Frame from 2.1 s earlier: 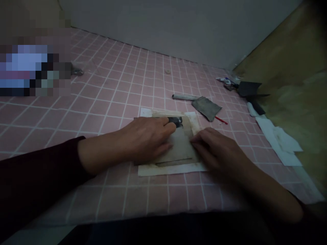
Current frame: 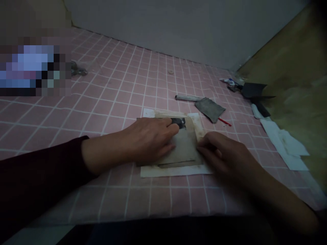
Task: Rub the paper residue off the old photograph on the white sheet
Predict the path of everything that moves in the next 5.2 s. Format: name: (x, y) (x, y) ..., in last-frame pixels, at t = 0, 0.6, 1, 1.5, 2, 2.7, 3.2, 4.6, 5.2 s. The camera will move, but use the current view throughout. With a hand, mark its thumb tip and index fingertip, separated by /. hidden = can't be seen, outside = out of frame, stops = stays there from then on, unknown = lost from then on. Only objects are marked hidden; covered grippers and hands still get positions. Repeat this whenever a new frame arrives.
right hand: (199, 146)/(201, 151) (195, 145)/(196, 149) (191, 147)/(192, 152) (187, 148)/(189, 153) (188, 144)/(191, 148) (187, 143)/(188, 146) (188, 143)/(188, 148) (194, 142)/(195, 145) (189, 141)/(190, 145)

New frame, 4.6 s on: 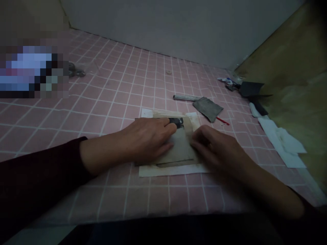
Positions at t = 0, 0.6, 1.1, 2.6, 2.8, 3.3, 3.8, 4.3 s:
small pale ring: hidden hidden hidden (188, 130) (190, 130) (188, 131) (192, 130) (202, 121)
right hand: (192, 141)/(192, 144) (186, 140)/(187, 144) (183, 141)/(185, 145) (189, 134)/(185, 129) (190, 134)/(185, 126) (191, 135)/(188, 131) (193, 133)/(192, 130) (201, 117)/(199, 120)

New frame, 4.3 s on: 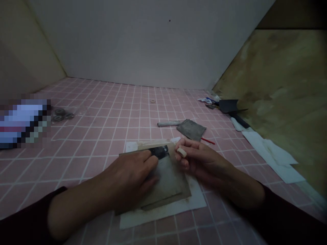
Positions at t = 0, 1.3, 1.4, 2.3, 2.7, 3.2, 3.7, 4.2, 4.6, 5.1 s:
small pale ring: (181, 152) (175, 151) (175, 153) (172, 154) (170, 155) hidden hidden hidden hidden hidden
left hand: (154, 175)/(149, 176) (154, 195)/(159, 190) (153, 195)/(159, 191) (155, 201)/(168, 195) (159, 205)/(164, 193) (158, 204)/(155, 205) (156, 203)/(154, 204) (158, 203)/(156, 203) (157, 204)/(153, 204) (156, 205)/(153, 203)
right hand: (179, 149)/(180, 150) (176, 153)/(175, 151) (175, 154)/(175, 154) (174, 155)/(172, 156) (174, 157)/(173, 159) (168, 166)/(170, 172) (163, 163)/(163, 168) (165, 159)/(167, 164) (165, 158)/(166, 163) (167, 159)/(167, 165)

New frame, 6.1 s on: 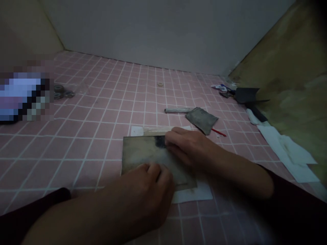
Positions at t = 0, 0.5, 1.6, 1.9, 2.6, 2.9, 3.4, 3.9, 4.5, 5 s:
left hand: (162, 190)/(158, 191) (165, 190)/(158, 192) (166, 189)/(165, 183) (166, 190)/(164, 184) (166, 189)/(163, 185) (166, 189)/(161, 186) (162, 188)/(158, 188) (161, 187)/(157, 189) (163, 188)/(160, 184) (165, 191)/(162, 185)
right hand: (173, 146)/(173, 152) (178, 144)/(178, 150) (169, 146)/(168, 150) (170, 147)/(170, 153) (165, 149)/(166, 153) (163, 148)/(160, 151) (168, 150)/(167, 158) unknown

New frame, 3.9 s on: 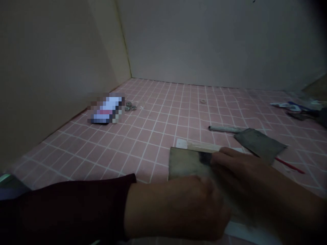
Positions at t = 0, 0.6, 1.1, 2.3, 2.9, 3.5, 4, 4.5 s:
left hand: (212, 206)/(205, 206) (210, 208)/(205, 202) (212, 212)/(207, 204) (213, 211)/(208, 206) stops

